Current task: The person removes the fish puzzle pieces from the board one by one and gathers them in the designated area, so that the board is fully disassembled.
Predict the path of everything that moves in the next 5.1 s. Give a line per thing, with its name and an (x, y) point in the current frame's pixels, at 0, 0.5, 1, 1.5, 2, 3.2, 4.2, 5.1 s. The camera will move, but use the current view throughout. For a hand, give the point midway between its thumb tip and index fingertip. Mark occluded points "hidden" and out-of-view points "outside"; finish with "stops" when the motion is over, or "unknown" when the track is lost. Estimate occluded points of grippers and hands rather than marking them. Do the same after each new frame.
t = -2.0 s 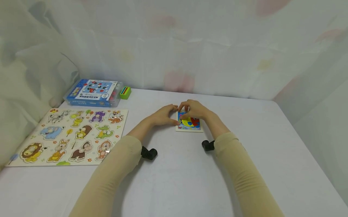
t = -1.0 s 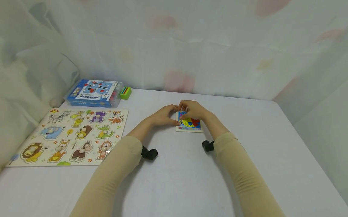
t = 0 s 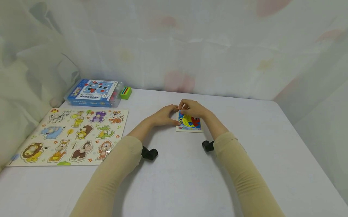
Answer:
blue corner puzzle piece: (182, 113) (182, 112) (189, 110) (204, 106) (211, 105) (211, 107) hidden (212, 107)
right hand: (176, 111) (177, 111) (184, 105) (199, 101) (207, 103) (209, 106) (190, 108) (183, 114)

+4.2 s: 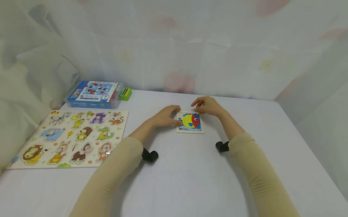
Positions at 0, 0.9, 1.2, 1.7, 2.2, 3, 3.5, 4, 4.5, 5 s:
yellow and blue fish-back puzzle piece: (189, 116) (188, 116) (188, 116) (188, 116) (188, 116) (188, 115) (189, 111) (199, 105) (212, 106) (219, 107)
right hand: (190, 108) (183, 115) (182, 116) (183, 117) (183, 116) (184, 113) (185, 107) (196, 101) (210, 101) (218, 103)

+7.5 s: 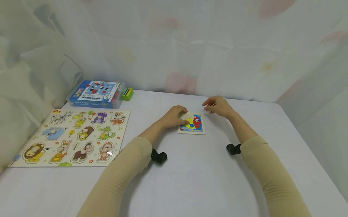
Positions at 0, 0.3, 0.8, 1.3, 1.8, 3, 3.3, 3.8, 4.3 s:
red and blue fish-eye puzzle piece: (197, 118) (197, 118) (197, 118) (197, 118) (197, 118) (197, 116) (198, 116) (201, 110) (216, 104)
right hand: (201, 107) (194, 114) (192, 119) (192, 120) (192, 120) (192, 117) (192, 117) (197, 109) (213, 102)

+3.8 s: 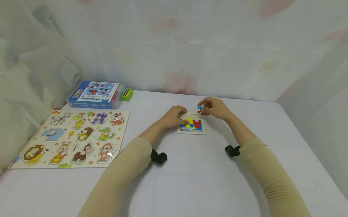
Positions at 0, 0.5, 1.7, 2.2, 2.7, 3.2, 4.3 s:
red and blue fish-eye puzzle piece: (201, 110) (216, 103) (233, 110) stops
right hand: (197, 109) (213, 102) (233, 108) (232, 109) (232, 110) (233, 109) (192, 107)

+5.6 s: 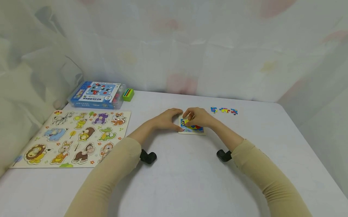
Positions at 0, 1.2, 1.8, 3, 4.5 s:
blue and yellow fish-tail puzzle piece: (184, 122) (184, 122) (184, 121) (184, 121) (204, 112)
right hand: (181, 122) (180, 123) (180, 122) (182, 119) (202, 110)

